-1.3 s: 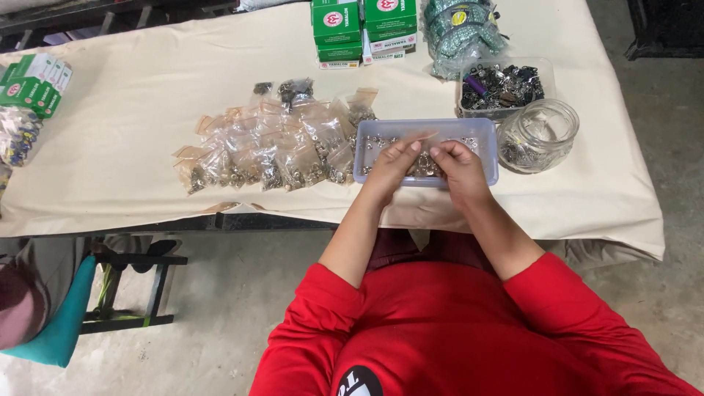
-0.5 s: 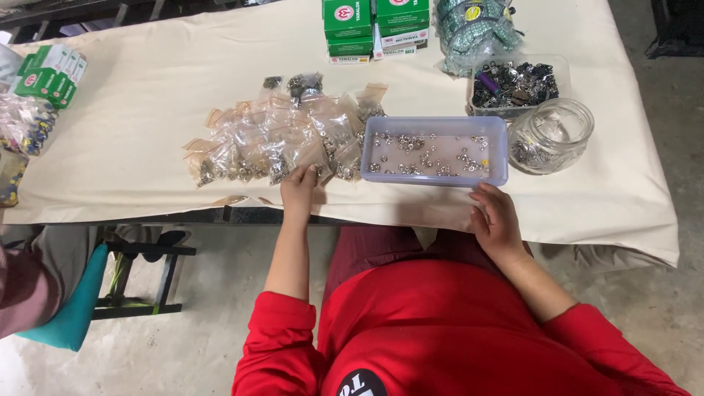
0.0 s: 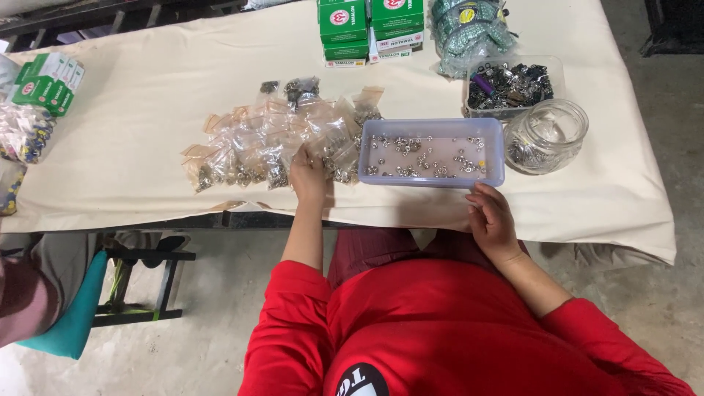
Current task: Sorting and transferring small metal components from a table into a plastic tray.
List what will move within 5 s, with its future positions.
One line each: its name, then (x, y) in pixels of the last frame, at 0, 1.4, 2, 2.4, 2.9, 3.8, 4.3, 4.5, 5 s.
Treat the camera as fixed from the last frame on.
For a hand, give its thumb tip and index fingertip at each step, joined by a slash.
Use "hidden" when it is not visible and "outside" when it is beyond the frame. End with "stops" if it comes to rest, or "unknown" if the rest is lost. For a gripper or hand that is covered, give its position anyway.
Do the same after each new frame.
small clear zip bag of metal parts: (276, 167) (276, 167) (270, 163) (265, 159) (269, 162) (315, 145) (422, 216) (423, 219) (428, 225)
left hand: (321, 160)/(308, 147) (340, 189)/(320, 159) (278, 176)/(259, 166) (269, 170)/(253, 161) (288, 169)/(278, 162) (307, 147)/(306, 144) (415, 205)/(420, 196) (431, 207)/(438, 200) (431, 219)/(435, 217)
right hand: (473, 206)/(469, 196) (474, 208)/(467, 199) (476, 211)/(469, 201) (475, 210)/(469, 201) (475, 211)/(466, 202) (460, 199)/(453, 186) (426, 224)/(418, 213) (440, 216)/(435, 202) (439, 223)/(433, 213)

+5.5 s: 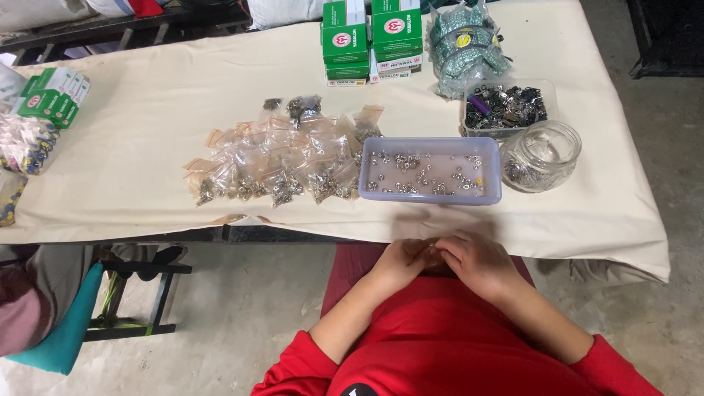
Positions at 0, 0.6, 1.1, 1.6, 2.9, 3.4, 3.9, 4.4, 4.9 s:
small clear zip bag of metal parts: (433, 256) (439, 264) (444, 283) (424, 277) (399, 225) (386, 158) (407, 167) stops
handful of small silver metal rings: hidden hidden hidden hidden hidden (435, 177) (435, 174) (438, 168) (428, 158)
left hand: (443, 253)/(442, 248) (451, 268)/(452, 260) (445, 299)/(464, 275) (436, 288)/(450, 260) (404, 223)/(409, 205) (396, 153)/(389, 129) (414, 170)/(405, 149) (415, 179)/(409, 156) (415, 179)/(409, 157)
right hand: (444, 250)/(436, 247) (448, 273)/(441, 273) (451, 296)/(450, 302) (447, 274)/(435, 268) (425, 184)/(429, 189) (432, 191)/(434, 178) (434, 172)/(433, 164) (434, 160)/(437, 153) (429, 158)/(421, 149)

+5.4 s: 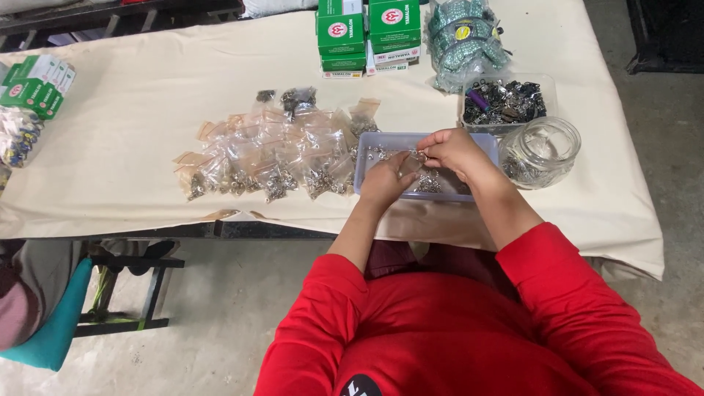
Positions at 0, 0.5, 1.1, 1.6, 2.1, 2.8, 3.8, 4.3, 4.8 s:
right hand: (426, 151)/(419, 144) (427, 152)/(420, 144) (429, 152)/(422, 142) (426, 161)/(416, 149) (428, 159)/(416, 147) (438, 151)/(430, 154) (428, 156)/(427, 149) (426, 157)/(421, 151) (438, 171)/(438, 166)

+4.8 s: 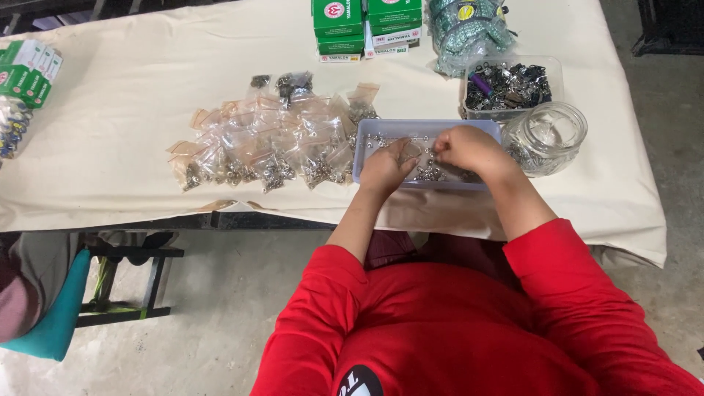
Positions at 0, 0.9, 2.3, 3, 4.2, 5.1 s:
right hand: (439, 159)/(439, 154) (430, 168)/(430, 166) (431, 133)/(426, 134) (431, 146)/(429, 144) (451, 157)/(444, 157) (446, 126)/(444, 128)

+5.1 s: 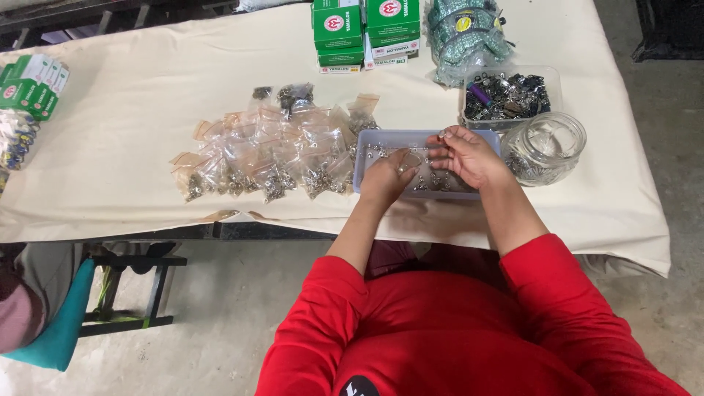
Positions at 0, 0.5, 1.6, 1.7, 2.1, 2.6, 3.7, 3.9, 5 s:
small clear zip bag of metal parts: (409, 163) (410, 163) (403, 168) (388, 166) (272, 164) (280, 175) (278, 174) (275, 178) (286, 169)
left hand: (413, 171)/(407, 152) (415, 170)/(407, 151) (411, 164)/(417, 149) (397, 162)/(404, 149) (290, 167)/(285, 158) (290, 186)/(281, 173) (291, 192)/(277, 175) (274, 195)/(261, 181) (261, 186)/(268, 181)
right hand: (444, 135)/(442, 137) (421, 154)/(420, 148) (408, 161)/(406, 144) (419, 162)/(420, 133) (492, 204)/(490, 182) (500, 216)/(494, 200) (490, 227)/(482, 214) (489, 228)/(480, 216) (485, 234)/(474, 224)

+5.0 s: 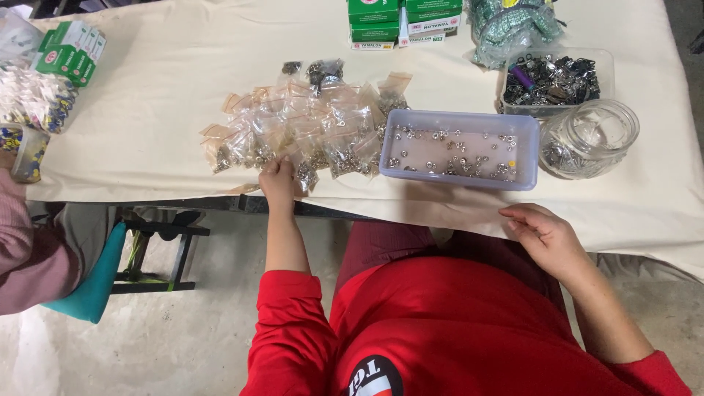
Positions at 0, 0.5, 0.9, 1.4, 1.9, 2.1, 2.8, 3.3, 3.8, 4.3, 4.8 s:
small clear zip bag of metal parts: (282, 151) (347, 168) (436, 225) (450, 238) (437, 251) (436, 249) (446, 245) (450, 237) (436, 253) (432, 250) (389, 159)
left hand: (285, 161)/(292, 157) (345, 169)/(339, 164) (439, 219)/(437, 211) (465, 237)/(464, 226) (446, 249)/(465, 239) (447, 245)/(457, 236) (451, 238)/(464, 235) (454, 236)/(463, 246) (450, 233)/(459, 247) (445, 246)/(458, 235) (387, 147)/(394, 130)
right hand: (512, 225)/(501, 213) (476, 214)/(467, 199) (448, 217)/(439, 209) (462, 236)/(456, 232) (456, 245)/(452, 246) (454, 244)/(449, 237) (453, 244)/(448, 238) (466, 240)/(451, 224) (453, 250)/(445, 251) (449, 246)/(440, 247) (485, 137)/(478, 135)

